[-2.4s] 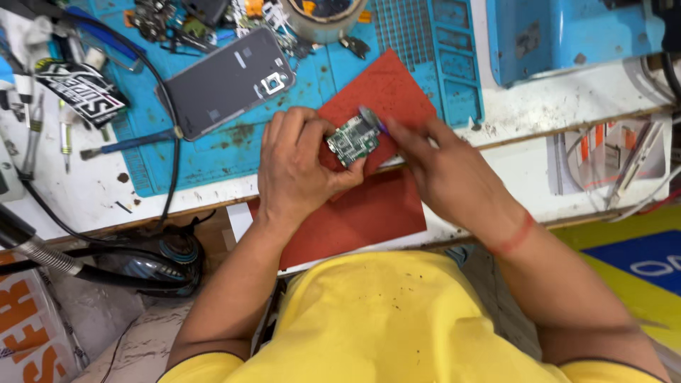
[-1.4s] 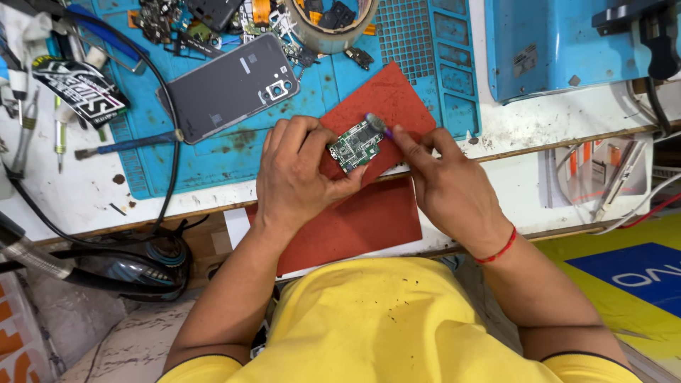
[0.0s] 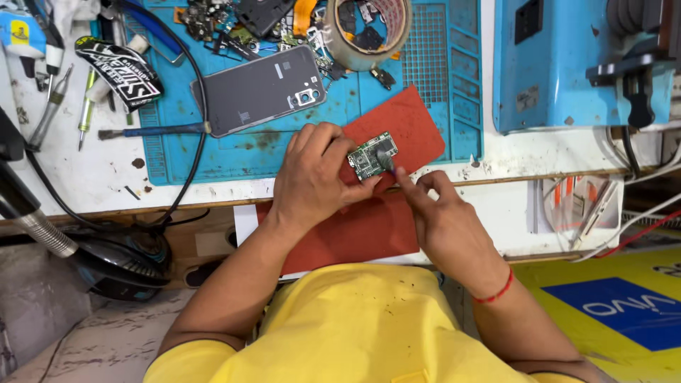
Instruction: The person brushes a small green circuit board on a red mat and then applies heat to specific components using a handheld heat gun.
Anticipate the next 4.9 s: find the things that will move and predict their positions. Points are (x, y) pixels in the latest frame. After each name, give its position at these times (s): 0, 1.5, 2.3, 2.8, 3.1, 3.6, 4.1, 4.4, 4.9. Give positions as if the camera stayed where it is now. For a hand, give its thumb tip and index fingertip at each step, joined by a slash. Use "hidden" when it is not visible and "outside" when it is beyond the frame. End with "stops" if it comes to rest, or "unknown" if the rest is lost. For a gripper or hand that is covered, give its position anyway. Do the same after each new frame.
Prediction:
purple and teal toothbrush: (410, 189) (425, 173) (404, 187) (356, 185) (337, 193) (328, 181) (318, 167) (330, 180) (328, 168)
left hand: (373, 180)/(355, 147) (371, 184)/(355, 151) (371, 208)/(368, 193) (364, 200)/(357, 186) (347, 195)/(354, 186) (344, 184)/(356, 175) (330, 183)/(341, 169) (338, 189)/(353, 178) (335, 180)/(348, 168)
right hand: (416, 198)/(396, 158) (428, 191)/(404, 156) (410, 202)/(395, 166) (368, 225)/(388, 178) (370, 218)/(384, 181) (387, 165)/(384, 120) (388, 167)/(381, 132) (396, 158)/(381, 128) (396, 158)/(385, 132)

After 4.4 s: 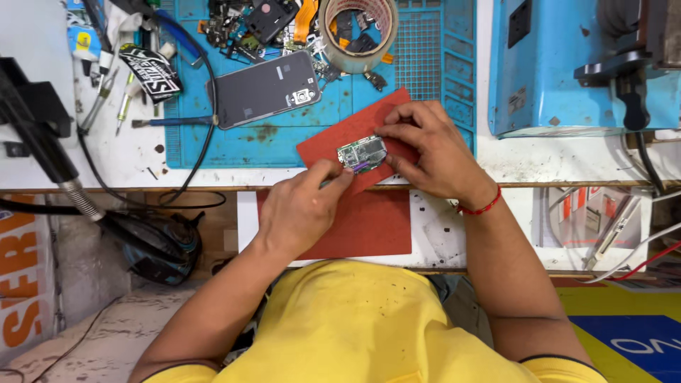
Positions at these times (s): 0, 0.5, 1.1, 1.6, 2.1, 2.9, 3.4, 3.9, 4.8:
small green circuit board: (362, 153) (368, 153) (364, 147) (363, 151) (357, 161) (364, 150) (369, 141) (368, 156) (368, 155)
purple and teal toothbrush: (336, 178) (335, 166) (286, 129) stops
black heat gun with hose: (37, 138) (37, 138) (37, 138) (40, 142) (267, 175) (252, 163) (266, 155) (278, 178) (264, 192)
left hand: (335, 183)/(350, 173) (333, 174)/(345, 163) (234, 128)/(199, 108) (4, 160)/(22, 135) (224, 179)/(232, 168) (273, 137)/(295, 139) (268, 147)/(288, 136) (280, 156)/(289, 147) (285, 151)/(292, 155)
right hand: (394, 157)/(380, 128) (394, 157)/(382, 131) (389, 152)/(384, 131) (387, 157)/(383, 133) (360, 196)/(385, 124) (383, 166)/(383, 127) (398, 149)/(394, 125) (400, 163)/(393, 141) (393, 159)/(388, 140)

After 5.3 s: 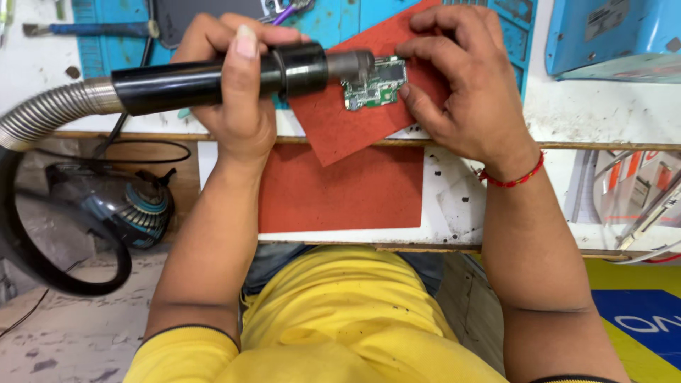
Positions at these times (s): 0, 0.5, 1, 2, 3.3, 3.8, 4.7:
black heat gun with hose: (221, 81) (224, 100) (221, 86) (223, 99) (240, 111) (222, 97) (224, 99)
left hand: (249, 43)/(254, 58) (250, 61)/(269, 71) (247, 49)/(261, 61) (259, 65)/(260, 82) (279, 75)/(271, 78) (255, 60)/(255, 68) (263, 66)/(258, 75)
right hand: (413, 87)/(411, 54) (422, 85)/(417, 57) (427, 87)/(423, 54) (421, 82)/(419, 58) (423, 84)/(419, 57) (429, 82)/(421, 57) (422, 86)/(409, 52)

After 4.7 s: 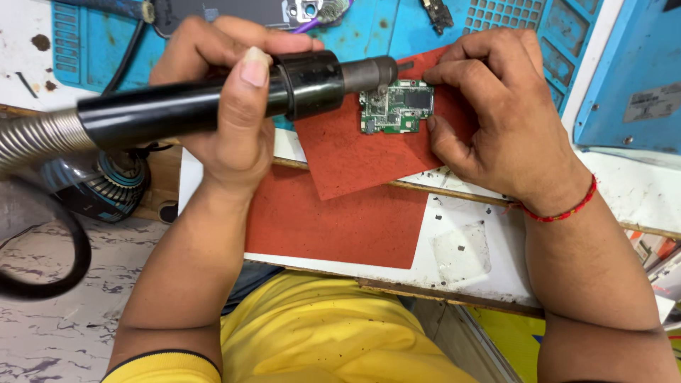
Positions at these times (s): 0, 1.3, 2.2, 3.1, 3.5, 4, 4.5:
black heat gun with hose: (213, 103) (217, 119) (226, 122) (231, 129) (220, 112) (239, 124) (231, 121)
left hand: (264, 74)/(260, 79) (265, 90)/(260, 85) (269, 86)/(261, 81) (275, 86)/(263, 90) (266, 78)/(264, 76) (278, 90)/(271, 88) (284, 92)/(268, 95)
right hand: (442, 117)/(435, 79) (461, 120)/(450, 87) (455, 116)/(450, 85) (452, 115)/(447, 87) (452, 115)/(447, 86) (448, 115)/(443, 87) (446, 114)/(446, 81)

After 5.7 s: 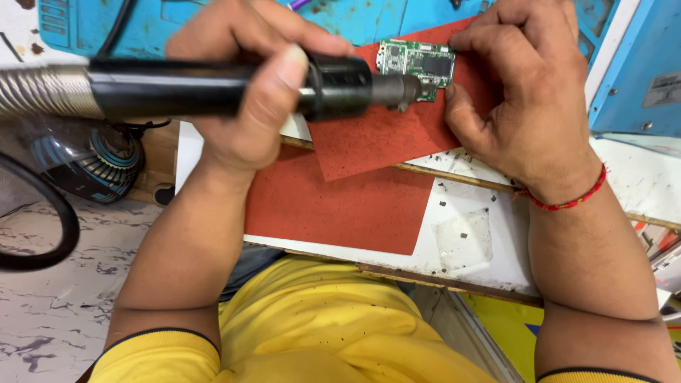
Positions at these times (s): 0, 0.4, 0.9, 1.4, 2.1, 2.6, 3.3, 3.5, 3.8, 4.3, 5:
small green circuit board: (415, 69) (421, 76) (417, 82) (415, 88) (412, 83) (406, 82) (407, 88) (407, 91) (405, 87) (409, 81) (415, 82)
black heat gun with hose: (232, 88) (223, 75) (229, 88) (230, 91) (204, 71) (236, 94) (240, 101) (241, 97) (217, 82) (231, 104) (226, 91)
left hand: (282, 43)/(276, 55) (275, 33)/(275, 46) (282, 53)/(285, 68) (285, 61)/(276, 62) (258, 35)/(261, 48) (301, 66)/(293, 71) (300, 71)/(286, 69) (301, 65)/(289, 72) (281, 47)/(272, 58) (288, 59)/(280, 72) (283, 59)/(274, 67)
right hand: (470, 96)/(467, 58) (467, 90)/(458, 55) (479, 101)/(461, 66) (469, 101)/(466, 63) (477, 102)/(475, 63) (460, 101)/(465, 67) (462, 103)/(460, 67) (461, 103)/(459, 68) (466, 104)/(465, 72) stops

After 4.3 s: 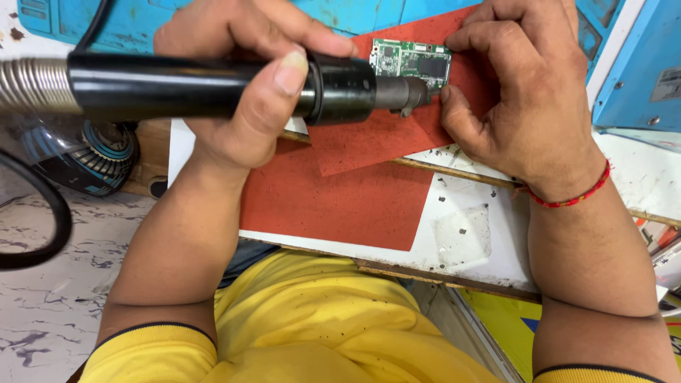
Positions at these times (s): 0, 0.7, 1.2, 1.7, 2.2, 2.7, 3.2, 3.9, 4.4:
small green circuit board: (411, 69) (417, 70) (420, 64) (426, 65) (424, 61) (415, 68) (415, 65) (412, 59) (412, 70)
black heat gun with hose: (223, 88) (218, 74) (202, 70) (216, 65) (206, 74) (202, 66) (205, 53) (185, 51) (221, 70)
left hand: (285, 40)/(277, 55) (280, 39)/(270, 50) (282, 40)/(273, 48) (286, 31)/(279, 51) (277, 36)/(275, 47) (263, 31)/(262, 47) (272, 10)/(261, 33) (262, 14)/(245, 17) (271, 33)/(268, 43)
right hand: (476, 96)/(474, 62) (478, 95)/(472, 59) (482, 96)/(476, 58) (487, 96)/(480, 57) (490, 93)/(482, 55) (482, 92)/(474, 57) (476, 93)/(476, 57) (479, 90)/(471, 54) (459, 89)/(464, 48)

